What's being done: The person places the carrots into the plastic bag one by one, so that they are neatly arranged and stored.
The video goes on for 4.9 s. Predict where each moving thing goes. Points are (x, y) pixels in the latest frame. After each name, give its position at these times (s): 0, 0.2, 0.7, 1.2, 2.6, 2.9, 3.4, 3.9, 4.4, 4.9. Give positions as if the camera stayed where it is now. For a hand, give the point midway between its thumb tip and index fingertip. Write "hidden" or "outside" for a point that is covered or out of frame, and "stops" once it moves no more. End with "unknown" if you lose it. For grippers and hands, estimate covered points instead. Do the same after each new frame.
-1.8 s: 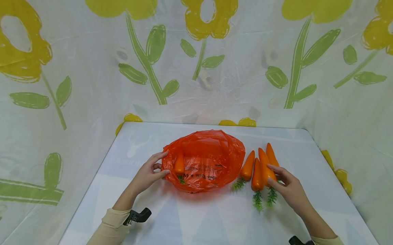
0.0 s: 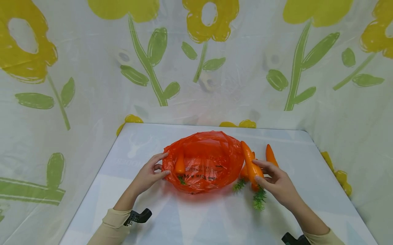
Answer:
orange toy carrot with green leaves: (252, 166) (250, 166) (243, 165) (239, 164) (224, 162) (221, 161) (216, 158) (210, 157) (206, 156) (201, 154)
right hand: (253, 170) (252, 170) (245, 170) (241, 169) (224, 165) (221, 163) (216, 160) (208, 158) (204, 154) (199, 151)

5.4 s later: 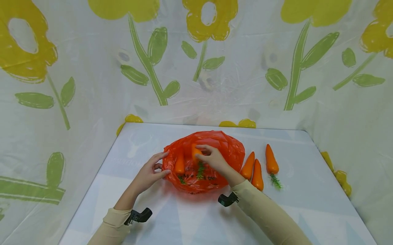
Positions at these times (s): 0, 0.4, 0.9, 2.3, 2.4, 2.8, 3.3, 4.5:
orange toy carrot with green leaves: (196, 154) (194, 156) (191, 159) (188, 162) stops
right hand: (194, 151) (191, 154) (187, 158) (184, 162) (185, 162) (186, 162) (191, 161) (200, 165)

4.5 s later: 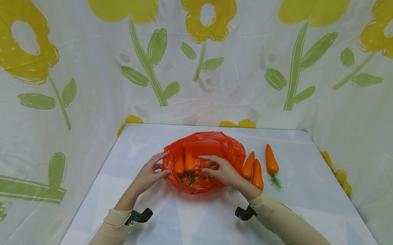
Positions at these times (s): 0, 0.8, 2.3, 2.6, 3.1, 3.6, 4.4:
right hand: (199, 165) (212, 168) (230, 168) (233, 169) (237, 169) (244, 169) (252, 168)

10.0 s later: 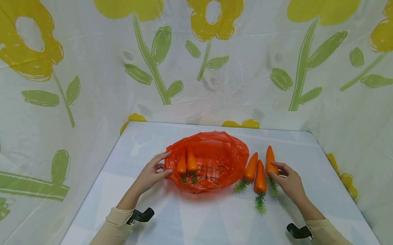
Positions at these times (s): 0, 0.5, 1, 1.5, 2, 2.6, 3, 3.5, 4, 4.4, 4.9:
orange toy carrot with green leaves: (271, 163) (269, 162) (266, 161) (265, 160) (263, 158) (259, 157) (256, 156) (249, 158) (243, 159) (237, 160) (231, 162)
right hand: (270, 167) (267, 166) (266, 167) (264, 167) (262, 166) (260, 165) (257, 165) (251, 167) (245, 168) (240, 170) (234, 171)

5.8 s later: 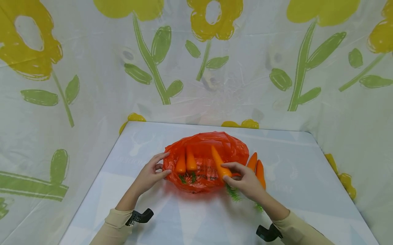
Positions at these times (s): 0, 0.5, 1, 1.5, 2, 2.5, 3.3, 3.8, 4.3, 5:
orange toy carrot with green leaves: (220, 165) (214, 164) (210, 161) (205, 159) (204, 155) (203, 154) (202, 157) (200, 159) stops
right hand: (221, 173) (215, 172) (209, 168) (204, 163) (202, 157) (200, 154) (199, 158) (197, 163) (197, 165) (197, 166)

